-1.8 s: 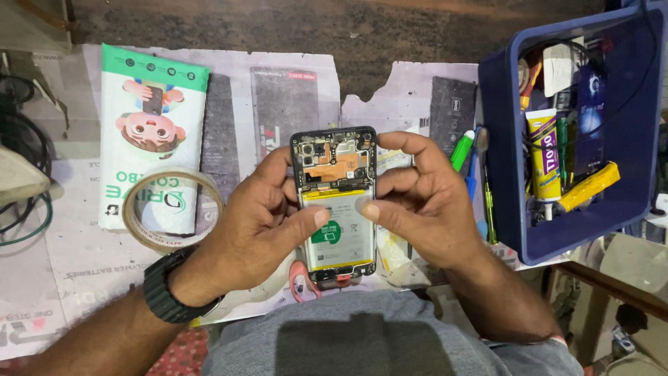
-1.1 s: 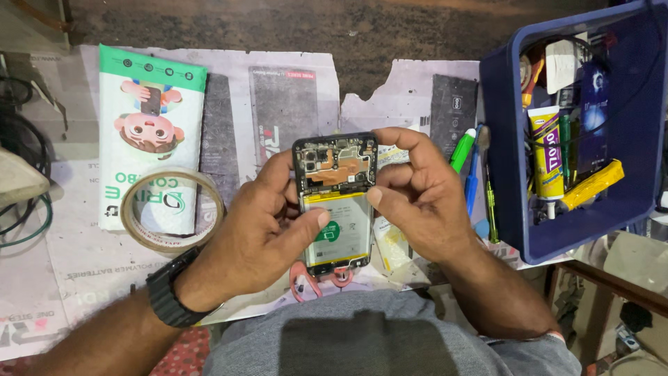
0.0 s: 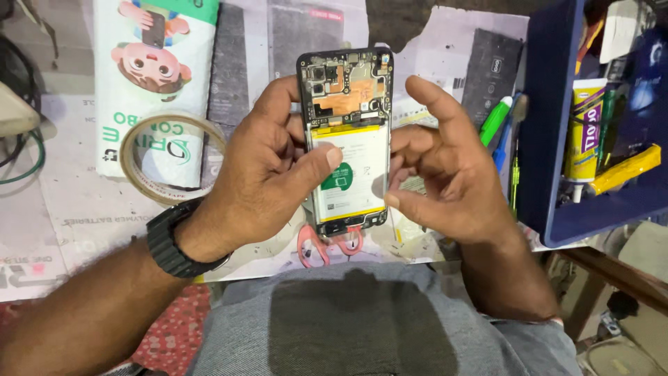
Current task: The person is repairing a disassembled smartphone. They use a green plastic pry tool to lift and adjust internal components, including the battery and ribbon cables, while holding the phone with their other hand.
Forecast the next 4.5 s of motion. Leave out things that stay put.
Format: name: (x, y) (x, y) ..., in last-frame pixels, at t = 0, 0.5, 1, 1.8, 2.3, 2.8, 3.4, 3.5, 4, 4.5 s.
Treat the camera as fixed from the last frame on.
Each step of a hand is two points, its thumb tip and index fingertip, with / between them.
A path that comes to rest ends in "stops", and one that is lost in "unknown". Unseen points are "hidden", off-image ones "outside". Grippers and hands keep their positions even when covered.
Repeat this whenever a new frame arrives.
opened smartphone with exposed battery: (347, 140) (339, 142) (336, 124) (291, 147) (287, 142) (292, 144) stops
left hand: (333, 151)/(333, 96) (329, 154)/(325, 90) (324, 139)/(315, 77) (267, 135)/(321, 120) (267, 139)/(319, 127) (285, 153)/(326, 126) (294, 154)/(330, 132) stops
right hand: (395, 202)/(421, 88) (371, 207)/(408, 89) (345, 185)/(383, 120) (318, 222)/(323, 203) (307, 216)/(302, 186) (302, 218)/(312, 210) (304, 216)/(313, 215) (304, 212)/(312, 212) (303, 210)/(311, 208) (303, 214)/(307, 215)

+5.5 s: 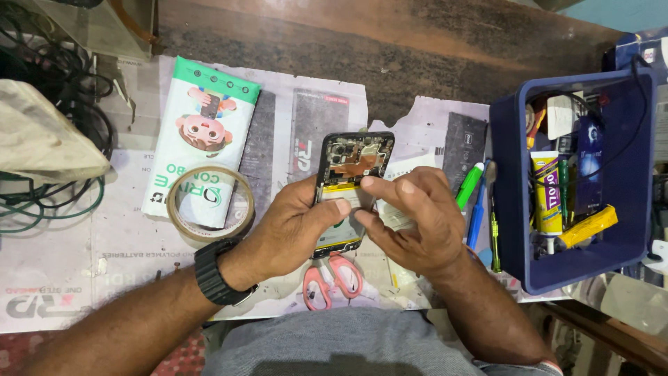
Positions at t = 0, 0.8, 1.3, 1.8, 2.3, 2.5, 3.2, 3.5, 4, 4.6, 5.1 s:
opened smartphone with exposed battery: (348, 193) (326, 170) (328, 178) (326, 178) (324, 181) (325, 179) (326, 179) (325, 179) (324, 177) (353, 203) (353, 202)
left hand: (341, 206)/(364, 189) (318, 183)/(348, 164) (318, 189)/(351, 178) (316, 187)/(351, 178) (324, 190)/(347, 174) (328, 194)/(348, 174) (330, 190)/(350, 175) (329, 190)/(351, 179) (330, 191)/(352, 181) (347, 220)/(373, 196) (347, 221)/(373, 195)
right hand: (357, 210)/(404, 183) (357, 227)/(398, 201) (344, 230)/(361, 223) (337, 230)/(348, 220) (334, 226)/(340, 215) (339, 228)/(345, 216) (338, 228)/(348, 215) (338, 229)/(348, 214) (341, 226)/(350, 217) (376, 201)/(408, 131) (373, 198)/(405, 125)

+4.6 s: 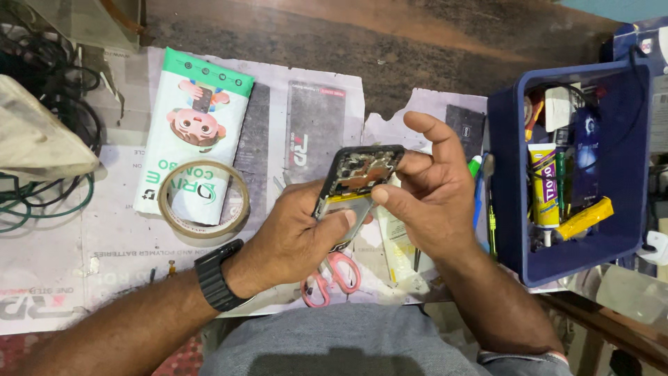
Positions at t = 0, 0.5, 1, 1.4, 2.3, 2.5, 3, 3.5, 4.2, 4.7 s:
opened smartphone with exposed battery: (353, 195) (352, 195) (355, 195) (357, 197) (357, 200) (353, 202) (352, 196) (347, 198) (349, 204) (347, 211)
left hand: (346, 214)/(374, 187) (346, 215)/(373, 187) (346, 215)/(371, 193) (346, 217)/(369, 197) (349, 220)/(370, 203) (348, 218)/(366, 201) (348, 202)/(351, 173) (346, 191)/(350, 170) (349, 198)/(350, 178) (350, 204)/(350, 188)
right hand: (377, 192)/(410, 117) (374, 190)/(407, 110) (374, 187)/(408, 111) (373, 189)/(408, 109) (372, 189)/(411, 109) (372, 195)/(411, 109) (370, 190)/(413, 107) (362, 194)/(401, 112) (362, 195)/(396, 118) (359, 202)/(391, 126)

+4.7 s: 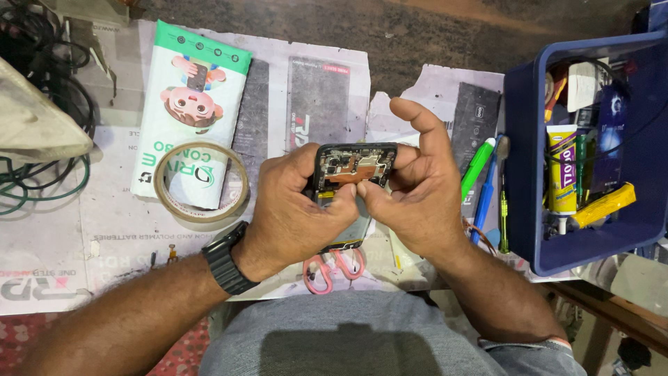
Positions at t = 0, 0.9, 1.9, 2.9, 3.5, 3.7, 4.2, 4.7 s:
opened smartphone with exposed battery: (349, 194) (358, 180) (352, 181) (344, 164) (335, 163) (321, 148) (314, 135) (309, 141)
left hand: (352, 186)/(352, 169) (350, 190)/(345, 157) (348, 188)/(344, 157) (339, 189)/(363, 136) (326, 180)/(358, 128) (310, 160)/(345, 121) (303, 152)/(337, 111) (319, 157)/(339, 121)
right hand: (362, 184)/(397, 103) (373, 169)/(397, 99) (374, 180)/(405, 96) (360, 171)/(420, 111) (364, 177)/(434, 96) (341, 209)/(404, 116) (335, 195)/(373, 147) (331, 196)/(348, 170)

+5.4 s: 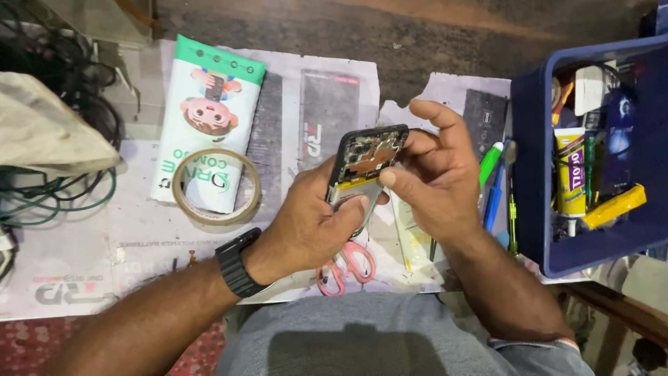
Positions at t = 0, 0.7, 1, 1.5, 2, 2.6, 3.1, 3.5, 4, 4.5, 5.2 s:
opened smartphone with exposed battery: (360, 182) (367, 186) (370, 186) (370, 185) (370, 185) (369, 186) (365, 192) (367, 195) (370, 200) (368, 208) (367, 209)
left hand: (359, 201)/(383, 159) (362, 207)/(387, 159) (363, 208)/(387, 167) (368, 204)/(387, 163) (368, 206)/(385, 167) (368, 204)/(385, 164) (366, 187)/(364, 169) (368, 190)/(366, 173) (370, 192)/(357, 170) (372, 202)/(359, 173) (372, 204)/(359, 174)
right hand: (389, 178)/(415, 110) (386, 179)/(412, 107) (387, 180)/(417, 109) (387, 176)/(434, 102) (386, 177)/(437, 106) (387, 177)/(442, 102) (380, 185)/(434, 116) (381, 187)/(431, 113) (384, 193)/(434, 112) (383, 201)/(427, 120) (381, 202)/(421, 124)

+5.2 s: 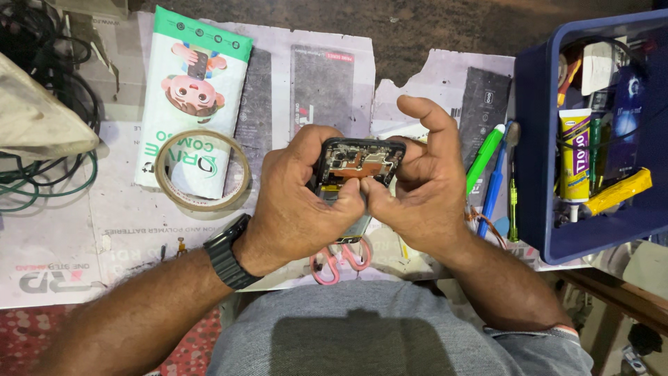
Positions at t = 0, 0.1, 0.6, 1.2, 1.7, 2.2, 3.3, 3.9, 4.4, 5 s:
opened smartphone with exposed battery: (353, 188) (353, 187) (355, 172) (354, 170) (354, 170) (354, 167) (373, 169) (370, 173) (367, 176) (365, 170)
left hand: (358, 182)/(344, 152) (356, 183)/(345, 148) (352, 175)/(345, 123) (350, 171)/(347, 105) (350, 174)/(348, 106) (349, 171)/(346, 106) (358, 186)/(378, 140) (347, 173)/(361, 153) (349, 174)/(361, 154) (353, 177)/(378, 153)
right hand: (368, 181)/(408, 99) (368, 181)/(409, 96) (382, 162)/(472, 102) (371, 167)/(427, 111) (373, 165)/(418, 113) (386, 162)/(467, 95) (399, 155)/(437, 73) (393, 166)/(434, 80) (389, 168)/(428, 84) (395, 160)/(417, 84)

